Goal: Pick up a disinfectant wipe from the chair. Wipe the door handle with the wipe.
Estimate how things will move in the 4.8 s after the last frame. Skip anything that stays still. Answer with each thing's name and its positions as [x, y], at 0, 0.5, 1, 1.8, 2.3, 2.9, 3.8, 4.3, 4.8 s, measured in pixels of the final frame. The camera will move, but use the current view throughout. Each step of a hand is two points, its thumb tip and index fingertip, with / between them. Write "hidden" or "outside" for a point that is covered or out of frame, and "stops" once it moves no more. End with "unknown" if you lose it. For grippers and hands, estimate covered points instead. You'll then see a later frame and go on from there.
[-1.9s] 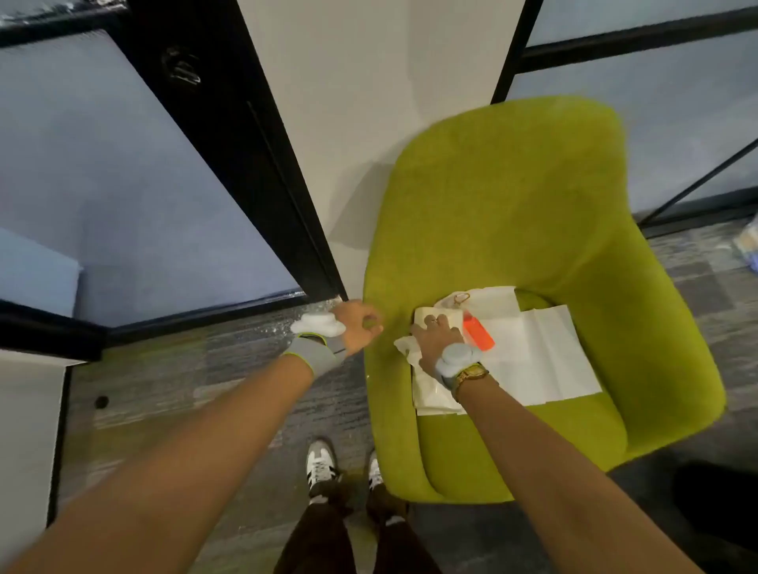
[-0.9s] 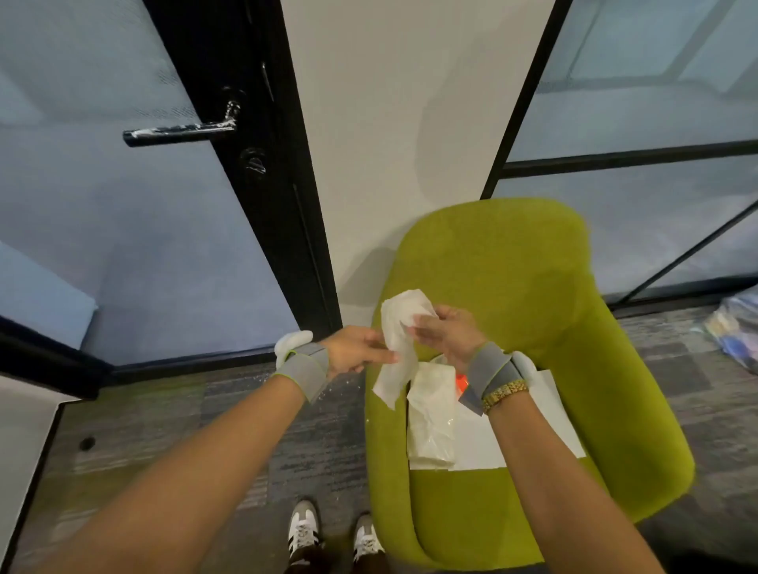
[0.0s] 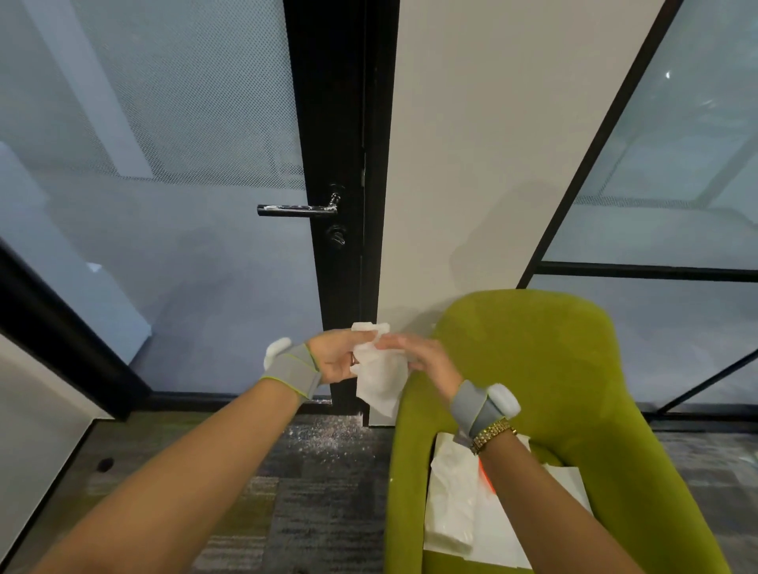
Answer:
white disinfectant wipe: [378, 369] [381, 332] [370, 322] [304, 242] [320, 225] [336, 209] [333, 201] [329, 199] [320, 213]
left hand: [377, 333]/[387, 336] [379, 319]/[383, 307] [360, 311]/[365, 316] [309, 242]/[310, 235] [309, 240]/[310, 226] [266, 206]/[266, 205] stops
right hand: [392, 343]/[376, 348] [391, 320]/[381, 327] [379, 318]/[373, 307] [317, 222]/[300, 219] [316, 214]/[324, 204] [340, 202]/[335, 194] [336, 197]/[337, 203] [333, 194]/[333, 197] [332, 210]/[322, 200]

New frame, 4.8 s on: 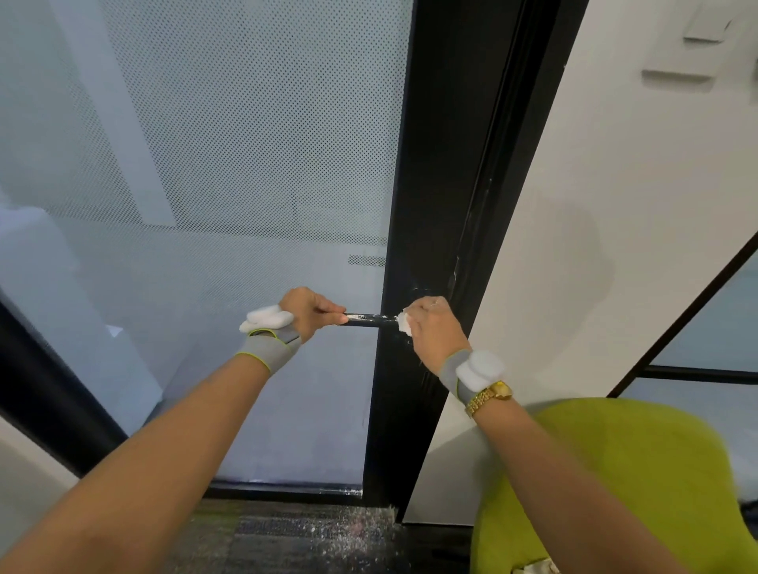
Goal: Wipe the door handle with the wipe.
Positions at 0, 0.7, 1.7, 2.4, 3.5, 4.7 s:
white disinfectant wipe: [405, 322] [401, 321] [359, 325] [412, 317] [414, 323] [336, 322]
left hand: [346, 318]/[341, 310] [339, 320]/[337, 309] [308, 322]/[312, 308] [352, 323]/[351, 312] [352, 323]/[350, 312] [297, 313]/[300, 311]
right hand: [419, 319]/[406, 305] [403, 321]/[390, 309] [363, 321]/[351, 317] [427, 310]/[418, 300] [408, 326]/[414, 309] [325, 320]/[329, 315]

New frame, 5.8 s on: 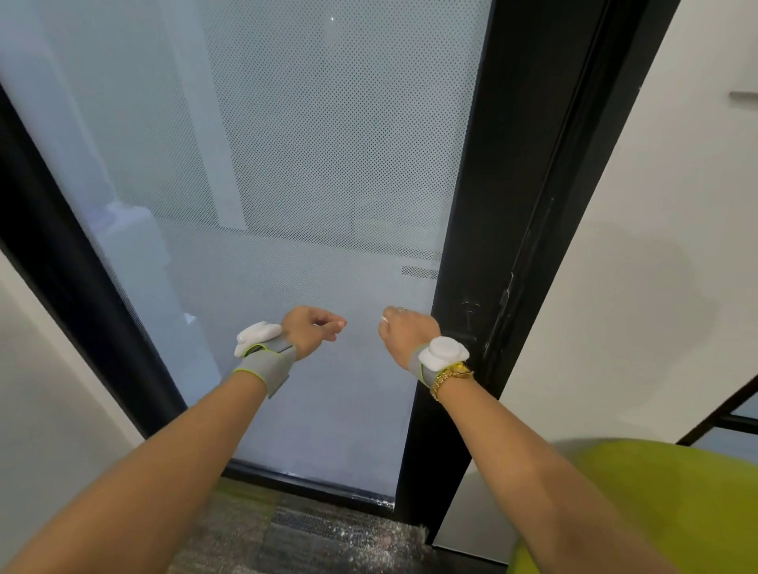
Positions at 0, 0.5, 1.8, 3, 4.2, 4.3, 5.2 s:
white disinfectant wipe: [385, 320] [432, 331] [465, 331] [461, 340] [460, 325] [457, 325] [452, 330]
left hand: [341, 322]/[343, 322] [365, 320]/[367, 320] [402, 320]/[401, 324] [405, 320]/[401, 329] stops
right hand: [385, 319]/[391, 324] [429, 333]/[428, 321] [467, 318]/[469, 330] [462, 320]/[472, 333] [463, 329]/[489, 324] [459, 336]/[482, 323] [452, 344]/[453, 329]

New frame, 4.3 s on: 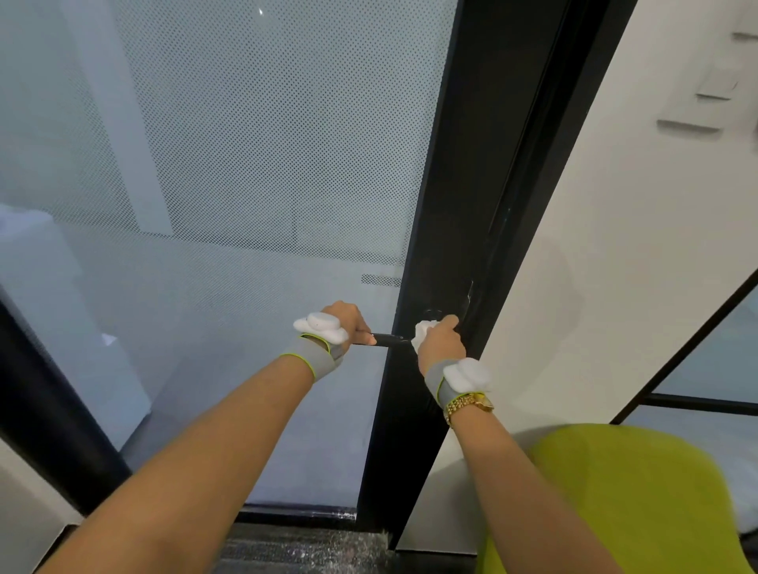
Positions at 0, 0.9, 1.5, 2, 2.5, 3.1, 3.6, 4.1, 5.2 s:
white disinfectant wipe: [423, 333] [418, 337] [389, 345] [352, 344] [432, 344] [432, 353] [431, 357] [432, 321] [431, 352]
left hand: [375, 334]/[368, 334] [375, 336]/[366, 335] [338, 332]/[335, 328] [329, 327]/[330, 326] [382, 339]/[380, 333] stops
right hand: [425, 343]/[446, 329] [418, 352]/[419, 336] [395, 344]/[384, 327] [363, 341]/[353, 335] [449, 352]/[435, 336] [431, 334]/[431, 336] [438, 340]/[438, 333] [435, 329]/[432, 321] [420, 330]/[440, 327]

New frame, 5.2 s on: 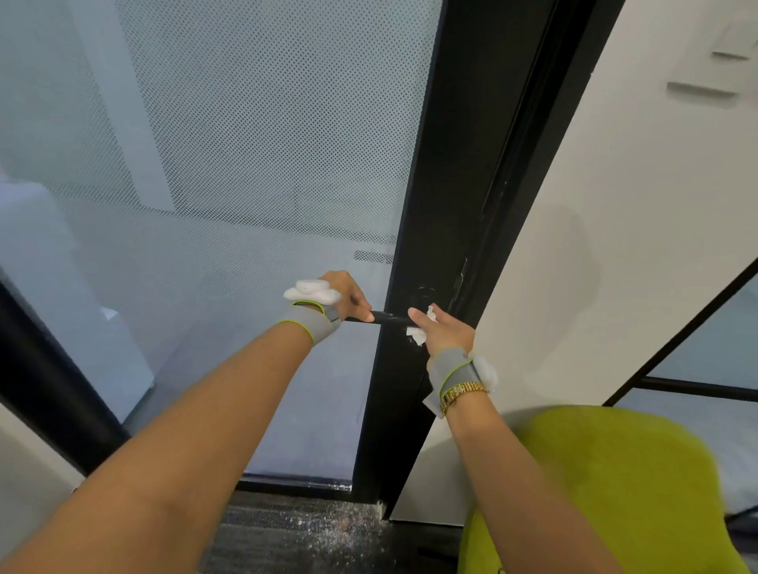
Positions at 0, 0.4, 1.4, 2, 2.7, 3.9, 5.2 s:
white disinfectant wipe: [419, 329] [413, 322] hidden [428, 312] [389, 316] [345, 304] [383, 306]
left hand: [373, 317]/[368, 310] [371, 316]/[365, 309] [371, 314]/[366, 307] [371, 315]/[366, 309] [384, 311]/[383, 291] [347, 306]/[346, 316] [357, 317]/[363, 310]
right hand: [409, 307]/[430, 305] [412, 303]/[425, 306] [409, 310]/[429, 303] [413, 330]/[423, 291] [375, 319]/[387, 300] [415, 322]/[403, 306] [390, 306]/[390, 301]

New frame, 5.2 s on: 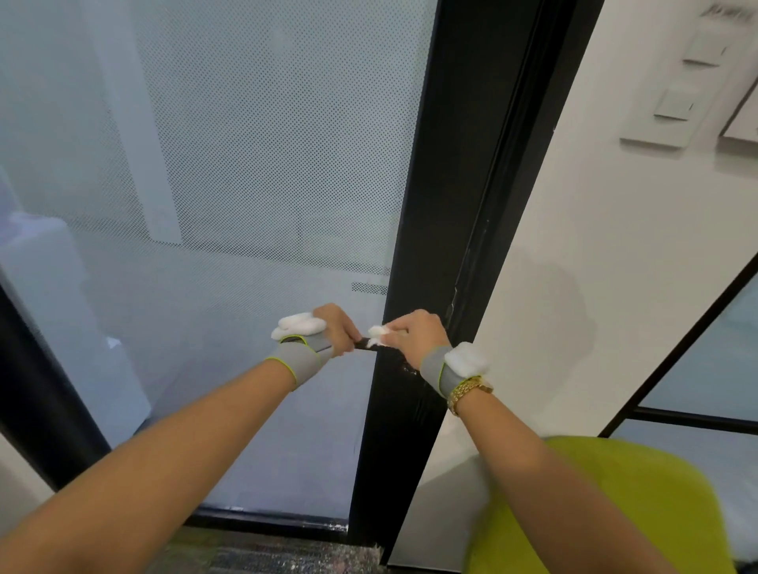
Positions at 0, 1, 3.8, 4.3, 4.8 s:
white disinfectant wipe: [378, 335] [380, 352] hidden [417, 356] [408, 336]
left hand: [354, 345]/[359, 339] [376, 350]/[372, 340] [360, 359]/[371, 339] [361, 350]/[370, 336] [361, 351]/[369, 335]
right hand: [385, 334]/[385, 330] [376, 351]/[378, 339] unknown

